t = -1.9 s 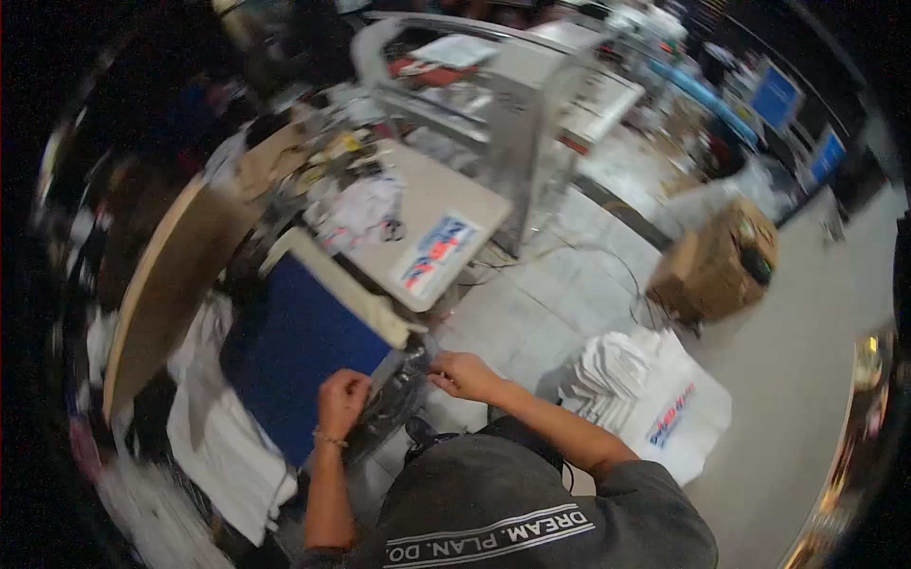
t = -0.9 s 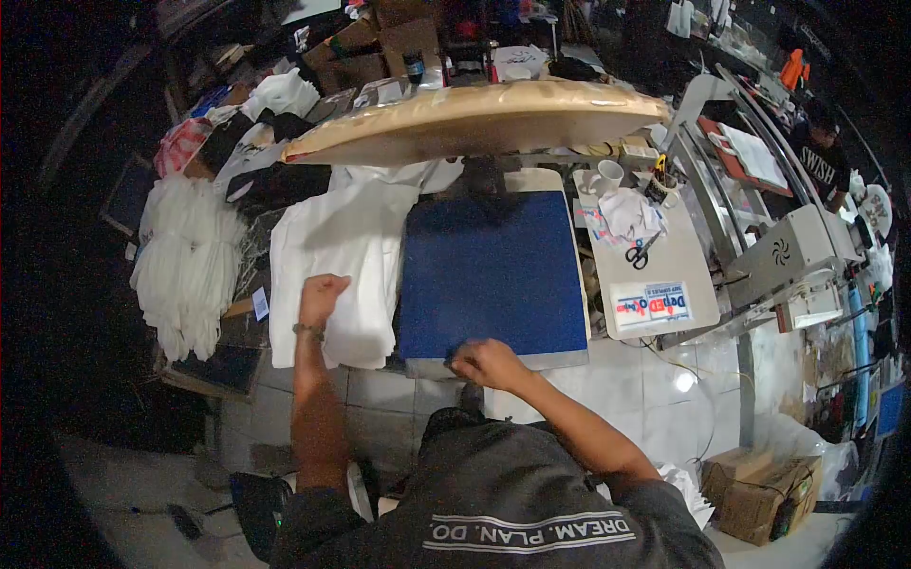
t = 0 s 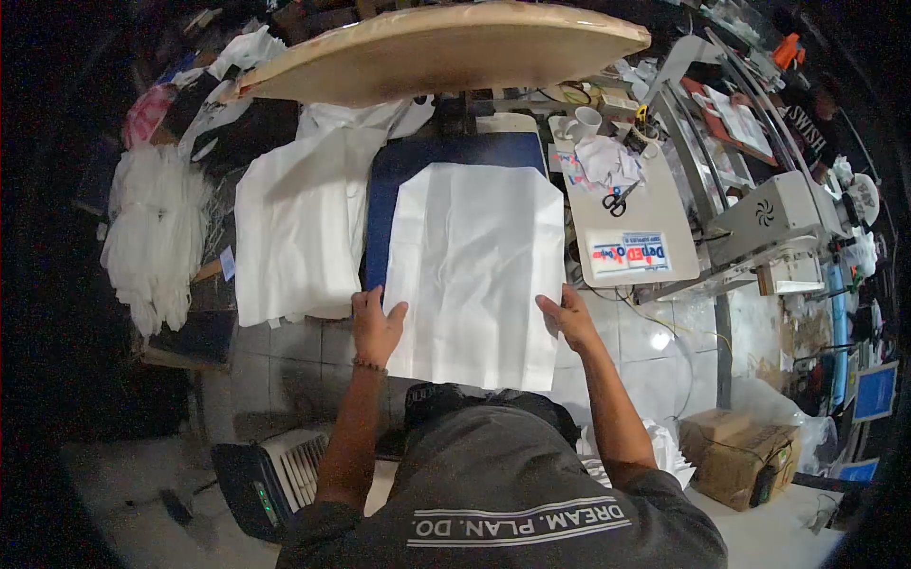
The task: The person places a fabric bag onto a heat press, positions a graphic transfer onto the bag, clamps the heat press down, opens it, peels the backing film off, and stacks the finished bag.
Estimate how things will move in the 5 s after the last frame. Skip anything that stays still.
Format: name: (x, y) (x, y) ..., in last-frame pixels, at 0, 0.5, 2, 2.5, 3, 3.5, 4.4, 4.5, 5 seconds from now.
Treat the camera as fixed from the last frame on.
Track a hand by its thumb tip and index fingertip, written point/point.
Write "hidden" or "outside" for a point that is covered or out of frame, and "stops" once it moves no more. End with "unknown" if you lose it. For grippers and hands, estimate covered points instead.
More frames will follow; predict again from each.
white fabric bag: (474, 275) (457, 264) (461, 226) stops
clear logo transfer film: (628, 253) (628, 253) (628, 253) (629, 254) (627, 257) (604, 242) (480, 217) (480, 216) (456, 216)
clear logo transfer film: hidden hidden hidden hidden hidden hidden (490, 224) (507, 226) (619, 248)
left hand: (399, 305)/(377, 287) (396, 302)/(386, 294) (458, 217)/(440, 185) (456, 217)/(440, 185) unknown
right hand: (535, 302)/(536, 286) (523, 290)/(535, 265) (476, 218)/(486, 190) (596, 256)/(605, 250) (605, 257)/(608, 268) (618, 222)/(619, 222) (525, 228)/(555, 203) (535, 229)/(563, 207) (638, 248)/(663, 230)

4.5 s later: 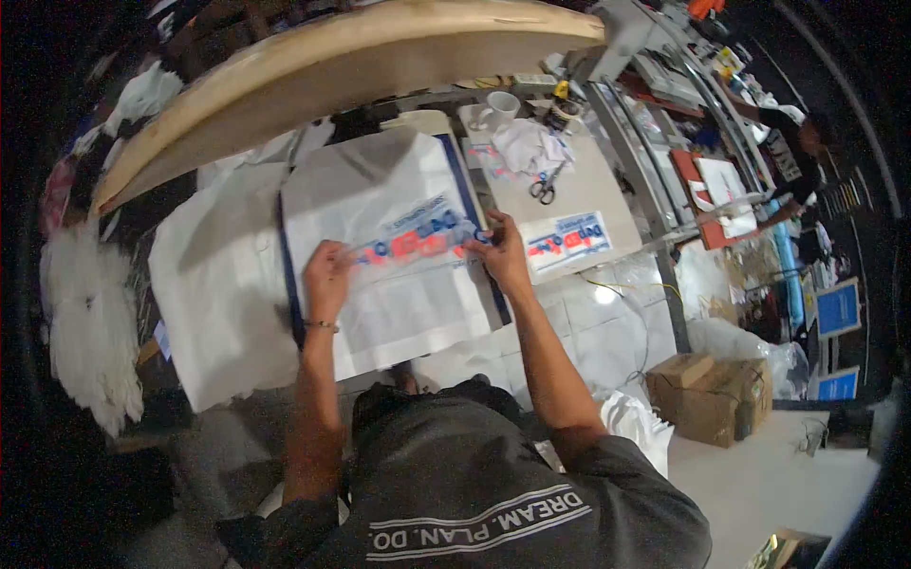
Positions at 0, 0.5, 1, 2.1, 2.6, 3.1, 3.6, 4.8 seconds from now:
clear logo transfer film: (403, 239) (380, 243) (376, 243) (385, 234) (376, 239) (379, 237) (386, 238) (377, 241)
clear logo transfer film: (434, 248) (554, 237) stops
left hand: (350, 255)/(342, 249) (325, 257)/(311, 236) (380, 267)/(367, 242) (357, 242)/(355, 219) unknown
right hand: (465, 245)/(491, 213) (575, 233)/(599, 210) (398, 272)/(392, 242) (388, 276)/(389, 242) unknown

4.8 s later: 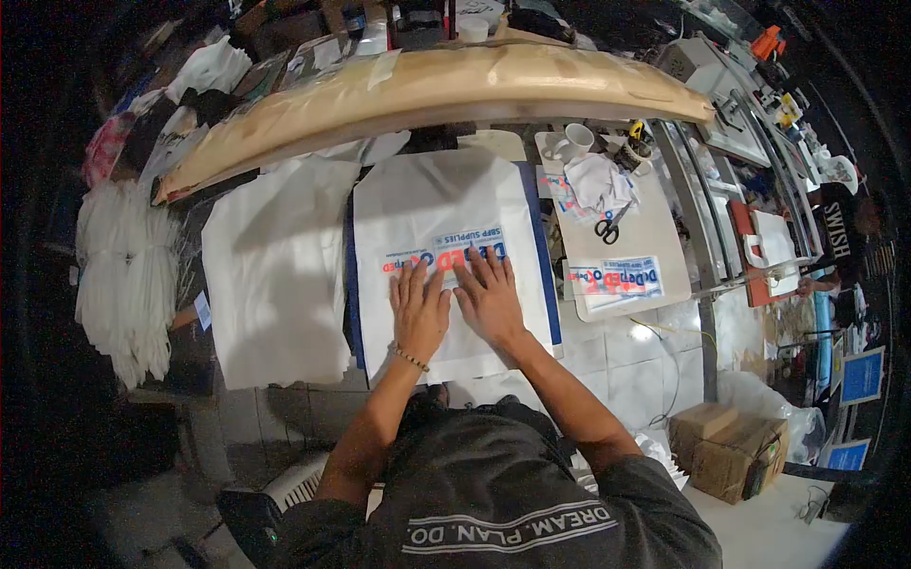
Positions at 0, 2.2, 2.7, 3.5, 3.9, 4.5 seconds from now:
heat press upper platen with handle: (434, 97) hidden (454, 236) (451, 278) stops
white fabric bag: (278, 277) (278, 277) (278, 277) (278, 277) (264, 283) (260, 290)

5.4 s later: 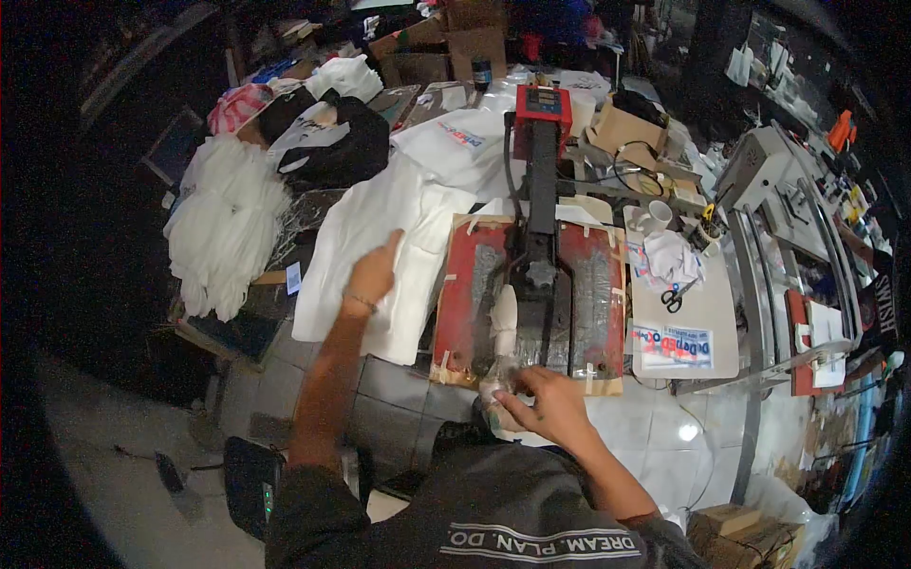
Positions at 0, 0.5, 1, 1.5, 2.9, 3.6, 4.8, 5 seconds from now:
heat press upper platen with handle: (532, 299) (535, 300) (537, 298) (537, 295) (537, 294) (537, 298) (549, 177) (551, 152)
left hand: (384, 270)/(398, 236) (528, 283)/(506, 247) (543, 272)/(520, 258) stops
right hand: (501, 396)/(518, 382) (502, 397)/(523, 398) (501, 403)/(523, 404) (499, 403)/(522, 407) (499, 403)/(516, 399) (481, 422)/(516, 412) unknown

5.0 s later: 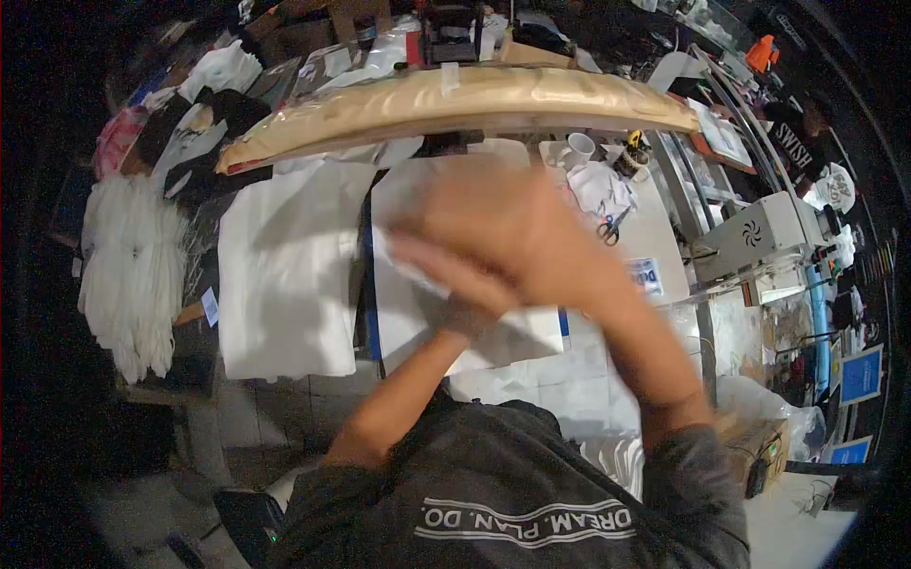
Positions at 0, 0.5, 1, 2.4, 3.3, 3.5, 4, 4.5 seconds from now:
white fabric bag: (441, 284) (441, 284) (441, 284) (441, 284) (441, 284) (441, 284) (462, 267) (466, 269)
clear logo transfer film: (458, 251) (458, 251) (458, 251) (464, 250) (540, 309) (550, 291) (561, 288) (566, 304)
left hand: (511, 281)/(499, 250) (401, 256)/(388, 236) (425, 270)/(424, 267) (467, 287)/(470, 284) (534, 388)/(538, 382) (462, 307)/(458, 290) (396, 276)/(365, 258) (392, 268)/(372, 250)
right hand: (417, 273)/(419, 241) (481, 286)/(488, 258) (481, 285)/(485, 259) (501, 278)/(509, 252) (574, 235)/(557, 233) (545, 254)/(551, 249) (559, 235)/(545, 239) (559, 277)/(563, 262)

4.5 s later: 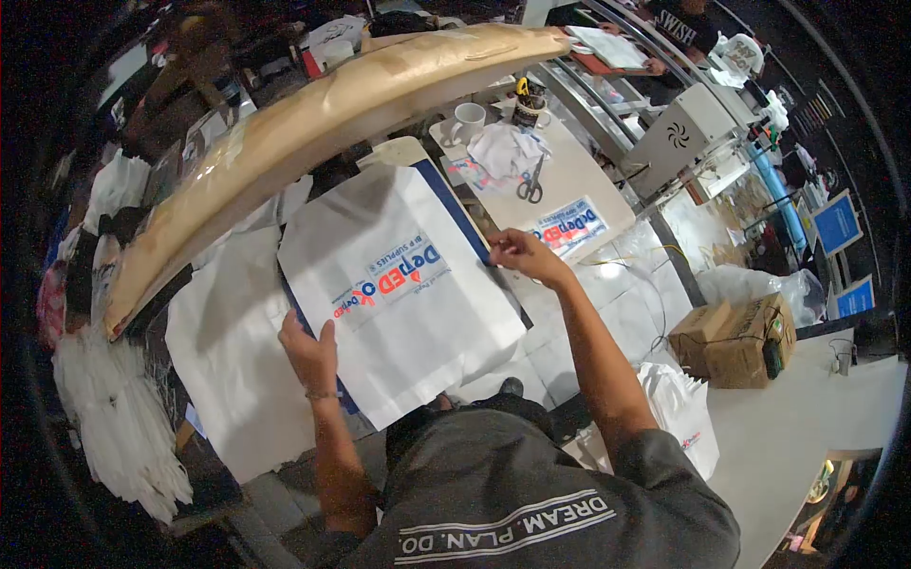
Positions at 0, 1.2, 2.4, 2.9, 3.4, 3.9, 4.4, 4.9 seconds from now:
clear logo transfer film: (508, 284) (398, 272) (387, 275) (380, 281) (378, 284) (421, 318) hidden hidden
heat press upper platen with handle: (313, 125) (313, 125) (313, 125) (313, 125) (315, 129) (347, 208) (438, 317) (404, 295)
left hand: (328, 321)/(302, 312) (381, 273)/(378, 262) (369, 263)/(366, 257) (354, 337)/(346, 288) unknown
right hand: (489, 261)/(490, 243) (439, 262)/(441, 250) (432, 254)/(429, 245) (433, 254)/(430, 244) (429, 256)/(433, 245) (566, 295)/(572, 303) (460, 475)/(423, 432) (449, 461)/(420, 398)

